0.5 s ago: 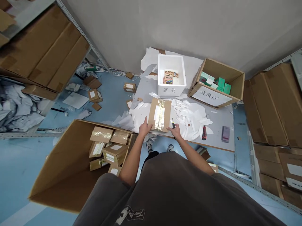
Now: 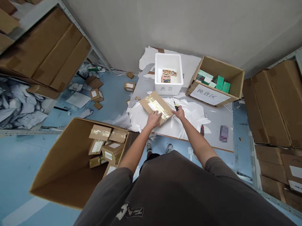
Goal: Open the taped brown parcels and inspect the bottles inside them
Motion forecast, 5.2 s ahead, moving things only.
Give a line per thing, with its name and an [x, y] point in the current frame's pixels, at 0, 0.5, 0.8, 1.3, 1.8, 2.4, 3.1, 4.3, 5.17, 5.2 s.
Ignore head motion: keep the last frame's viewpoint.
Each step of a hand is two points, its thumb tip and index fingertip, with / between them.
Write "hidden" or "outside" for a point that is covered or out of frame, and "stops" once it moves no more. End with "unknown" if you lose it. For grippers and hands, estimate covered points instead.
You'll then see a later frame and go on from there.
taped brown cardboard parcel: [157, 108] [155, 111] [155, 114] [155, 113] [154, 114] [154, 113] [155, 116] [155, 117] [151, 115] [151, 116]
yellow and black utility knife: [177, 109] [180, 115] [179, 120] [179, 119] [180, 127] [182, 127] [175, 122] [175, 120] [197, 123] [195, 124]
left hand: [160, 122]/[162, 115] [162, 126]/[166, 116] [164, 127]/[166, 115] [164, 127]/[166, 112] [163, 127]/[166, 112] [165, 117]/[166, 107] [166, 115]/[166, 108] [165, 115]/[165, 110] [161, 113]/[162, 107] [161, 113]/[162, 107]
right hand: [171, 110]/[177, 108] [177, 112]/[178, 115] [174, 117]/[177, 121] [172, 120]/[175, 118] [169, 122]/[173, 123] [178, 122]/[179, 126] [172, 121]/[174, 120] [172, 120]/[173, 118] [196, 123]/[198, 123] [194, 123]/[196, 123]

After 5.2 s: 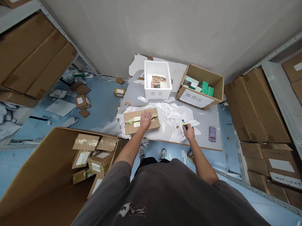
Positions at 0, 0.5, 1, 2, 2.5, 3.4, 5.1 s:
taped brown cardboard parcel: [142, 121] [142, 122] [149, 121] [151, 119] [152, 115] [149, 116] [149, 119]
yellow and black utility knife: [185, 127] [163, 128] [167, 117] [164, 134] [160, 125] [159, 128] [146, 106]
left hand: [152, 118]/[153, 112] [150, 121]/[148, 115] [147, 131]/[142, 119] [149, 128]/[142, 122] [141, 121]/[140, 120] unknown
right hand: [184, 126]/[186, 125] [156, 125]/[161, 124] [162, 115]/[167, 115] [161, 124]/[164, 127] [156, 118]/[159, 120] [155, 118]/[156, 121] [147, 111]/[148, 107]

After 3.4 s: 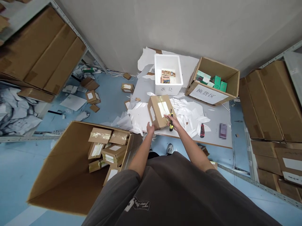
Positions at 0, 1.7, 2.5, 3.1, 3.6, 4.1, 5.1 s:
yellow and black utility knife: [171, 123] [156, 102] [171, 116] [184, 128] [182, 117] [180, 114] [184, 125]
right hand: [167, 114]/[168, 117] [158, 106]/[159, 102] unknown

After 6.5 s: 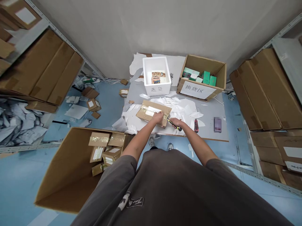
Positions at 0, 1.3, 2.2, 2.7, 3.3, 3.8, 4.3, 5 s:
yellow and black utility knife: [176, 126] [175, 119] [182, 119] [176, 118] [169, 117] [169, 109] [174, 118] [175, 118]
left hand: [162, 128]/[164, 115] [163, 115]/[165, 108] [164, 119]/[165, 110] [151, 116]/[150, 108] [144, 126]/[150, 121] [152, 125]/[158, 116] [159, 124]/[161, 110] [161, 124]/[161, 111]
right hand: [168, 119]/[170, 123] [171, 120]/[173, 119] [179, 118]/[181, 118] unknown

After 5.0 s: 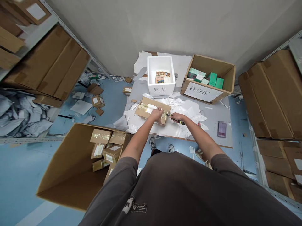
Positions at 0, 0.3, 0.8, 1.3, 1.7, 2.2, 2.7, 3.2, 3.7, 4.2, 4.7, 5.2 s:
yellow and black utility knife: [177, 120] [175, 122] [181, 127] [174, 119] [172, 117] [171, 117] [172, 118] [185, 116] [174, 118] [176, 119] [187, 127] [187, 127]
left hand: [161, 126]/[163, 112] [161, 126]/[163, 111] [162, 117]/[163, 107] [162, 114]/[164, 106] [162, 113]/[163, 107] [163, 112]/[163, 108] stops
right hand: [166, 118]/[171, 119] [165, 118]/[170, 120] [171, 123]/[175, 125] [172, 118]/[172, 120] [170, 118]/[171, 116] [170, 118]/[171, 115] [170, 119]/[171, 116] [183, 117]/[185, 115] [171, 118]/[171, 115] [175, 121]/[176, 119] [189, 122]/[186, 124] [170, 119]/[174, 116]

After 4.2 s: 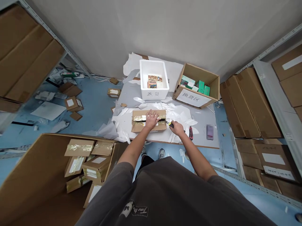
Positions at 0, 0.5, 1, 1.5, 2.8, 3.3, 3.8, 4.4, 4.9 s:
taped brown cardboard parcel: [149, 121] [148, 121] [148, 120] [140, 123] [139, 123] [137, 125] [139, 123] [138, 122] [134, 121]
yellow and black utility knife: [172, 125] [181, 131] stops
green and white product box with pink picture: hidden hidden hidden hidden [134, 123] [134, 123] [133, 122] [133, 122] [135, 115]
left hand: [160, 118]/[159, 115] [159, 118]/[158, 114] [160, 116]/[158, 113] [132, 109]/[132, 103] [130, 137]/[135, 130] [134, 136]/[137, 140] [137, 142]/[134, 138] [136, 140]/[133, 137] [143, 125]/[133, 111]
right hand: [170, 127]/[171, 124] [182, 127]/[180, 129] [166, 125]/[168, 122] [153, 113]/[156, 114] [153, 125]/[159, 120] [153, 124]/[153, 119] unknown

